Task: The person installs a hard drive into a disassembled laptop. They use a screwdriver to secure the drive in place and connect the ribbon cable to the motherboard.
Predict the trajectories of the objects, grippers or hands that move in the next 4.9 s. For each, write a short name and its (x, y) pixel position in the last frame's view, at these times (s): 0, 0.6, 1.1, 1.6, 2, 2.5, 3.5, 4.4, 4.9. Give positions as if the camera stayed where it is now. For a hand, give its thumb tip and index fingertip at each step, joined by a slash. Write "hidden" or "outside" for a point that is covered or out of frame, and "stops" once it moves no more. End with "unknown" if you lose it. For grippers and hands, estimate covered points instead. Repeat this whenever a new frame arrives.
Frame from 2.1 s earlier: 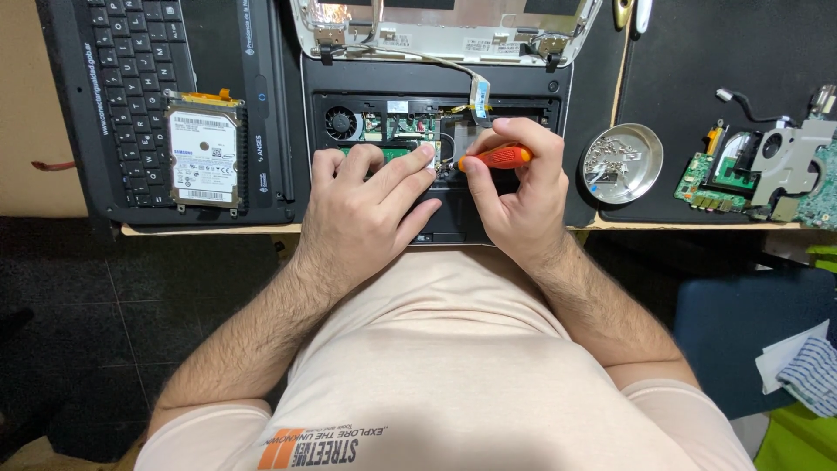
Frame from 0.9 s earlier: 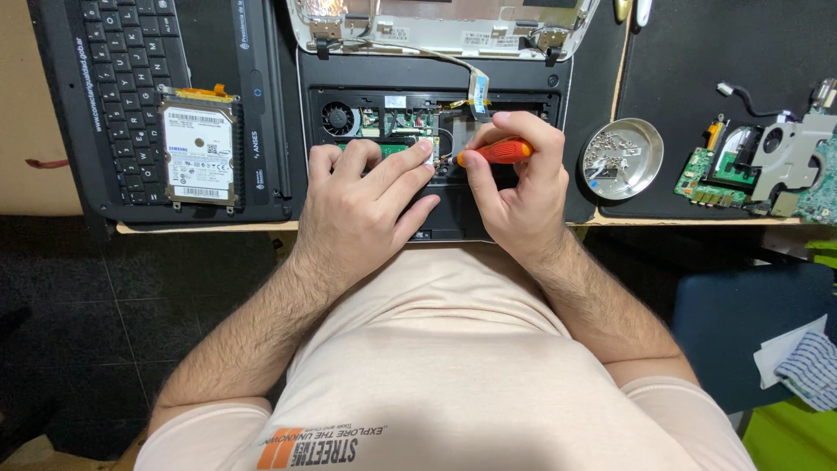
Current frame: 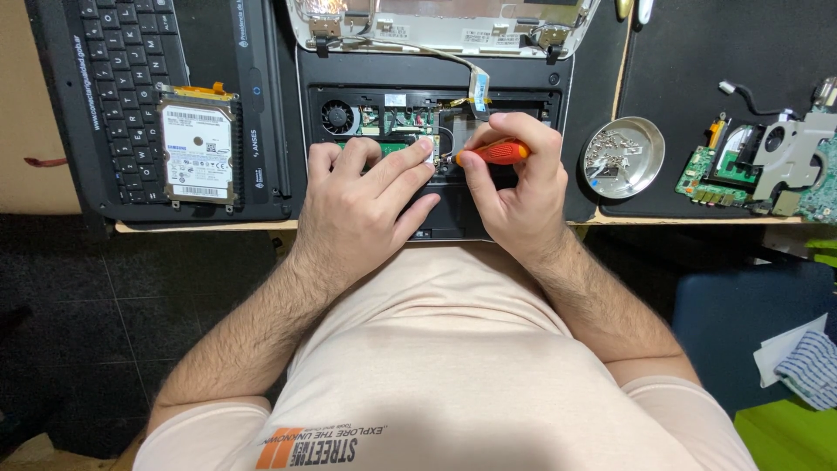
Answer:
orange and red screwdriver: (492, 154) (476, 152) (453, 155) (456, 151) (455, 151) (454, 151) (452, 154) (537, 128) (468, 160)
right hand: (467, 152)/(499, 116) (456, 162)/(491, 108) (440, 161)/(449, 133) (443, 152)/(460, 132) (435, 162)/(456, 137) (442, 154)/(461, 136) (438, 158)/(457, 148) (507, 132)/(555, 94) (454, 156)/(443, 143)

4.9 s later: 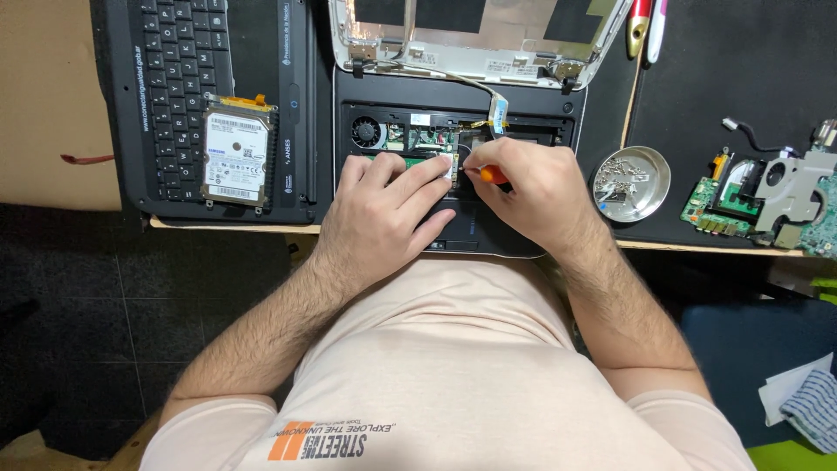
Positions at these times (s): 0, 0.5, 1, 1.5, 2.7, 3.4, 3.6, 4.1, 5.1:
orange and red screwdriver: (489, 173) (487, 173) (484, 174) (487, 174) (532, 244) (518, 214) (521, 214) (644, 59) (616, 99)
hard drive with white label: (238, 154) (238, 154) (238, 154) (238, 154) (254, 156) (444, 208) (457, 227) (455, 205) (522, 159)
left hand: (453, 208)/(445, 182) (459, 189)/(452, 173) (460, 181)/(455, 167) (462, 180)/(457, 161) (292, 176)/(214, 132) (468, 243)/(406, 165) (435, 222)/(434, 158) (436, 221)/(431, 170) (415, 151)/(404, 146)
right hand: (475, 169)/(467, 155) (472, 167)/(470, 153) (471, 166)/(470, 154) (468, 166)/(470, 157) (497, 233)/(493, 223) (467, 227)/(480, 205) (474, 235)/(495, 219) (646, 76)/(655, 50) (538, 200)/(526, 156)

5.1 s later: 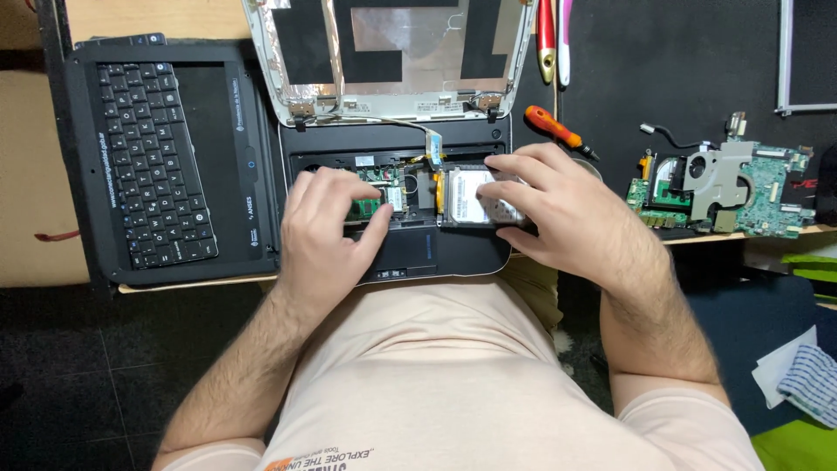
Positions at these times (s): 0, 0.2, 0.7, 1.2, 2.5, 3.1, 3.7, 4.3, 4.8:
hard drive with white label: (481, 196) (474, 190) (471, 187) (471, 187) (466, 184) (453, 185) stops
left hand: (384, 201)/(373, 199) (395, 206)/(380, 195) (405, 216)/(394, 178) (407, 234)/(389, 166) (408, 234)/(384, 177) stops
right hand: (505, 229)/(486, 192) (500, 222)/(476, 185) (500, 215)/(472, 183) (498, 215)/(473, 181) (491, 207)/(462, 185) (478, 209)/(454, 184) (470, 205)/(455, 190) stops

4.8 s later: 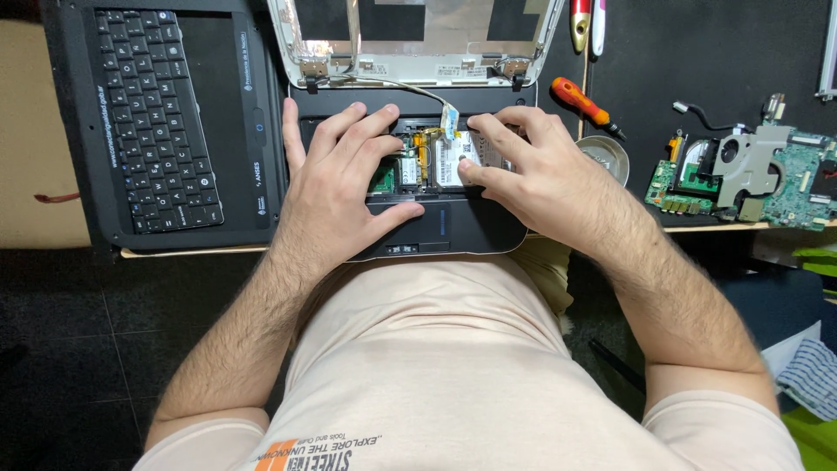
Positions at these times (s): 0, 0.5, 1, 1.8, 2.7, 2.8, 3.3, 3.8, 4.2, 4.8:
left hand: (421, 211)/(397, 146) (422, 209)/(397, 145) (422, 207)/(396, 146) (421, 206)/(397, 142) (419, 206)/(397, 138) (419, 207)/(397, 139) (421, 211)/(400, 139) (422, 207)/(401, 135) (424, 208)/(403, 146) (429, 215)/(409, 192)
right hand: (483, 181)/(469, 166) (476, 179)/(467, 169) (487, 171)/(469, 165) (480, 172)/(464, 166) (462, 182)/(472, 164) (465, 171)/(473, 165) (506, 183)/(539, 130) (502, 184)/(516, 135) (445, 173)/(440, 174) (435, 176)/(439, 181)

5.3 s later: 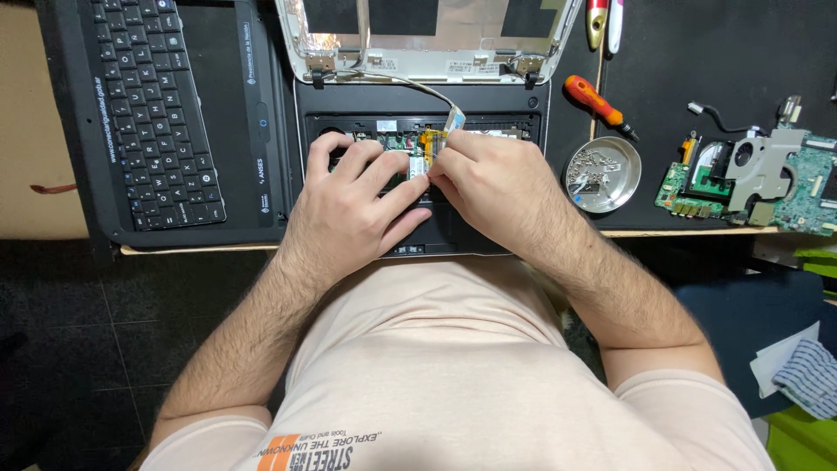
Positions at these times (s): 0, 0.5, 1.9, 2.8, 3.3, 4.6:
left hand: (429, 204)/(418, 178) (430, 205)/(421, 176) (429, 199)/(419, 175) (432, 201)/(426, 169) (418, 195)/(412, 167) (433, 192)/(420, 143)
right hand: (437, 165)/(449, 173) (441, 167)/(444, 171) (444, 164)/(445, 171) (464, 167)/(459, 172) (453, 156)/(450, 150) (576, 108)/(582, 77)

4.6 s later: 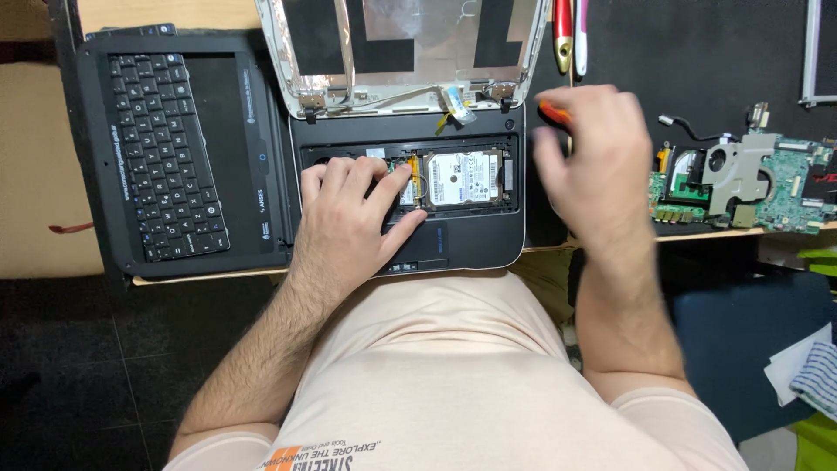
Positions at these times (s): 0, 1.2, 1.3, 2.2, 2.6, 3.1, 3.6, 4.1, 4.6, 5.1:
orange and red screwdriver: (556, 114) (464, 175) (467, 170) (456, 187) (456, 187) (452, 187) (456, 172) (438, 201) (426, 213) (440, 231)
left hand: (420, 212)/(404, 168) (419, 208)/(408, 181) (418, 208)/(407, 181) (418, 206)/(406, 179) (418, 205)/(405, 180) (419, 205)/(405, 180) (420, 205)/(405, 180) (407, 195)/(406, 184) (406, 212)/(405, 206) (412, 226)/(414, 218)
right hand: (545, 128)/(546, 100) (451, 179)/(464, 175) (457, 175)/(467, 172) (437, 167)/(437, 167) (437, 167)/(437, 167) (436, 169)/(437, 169) (445, 178)/(445, 162) (433, 198)/(427, 193) (422, 212)/(428, 216) (424, 238)/(426, 218)

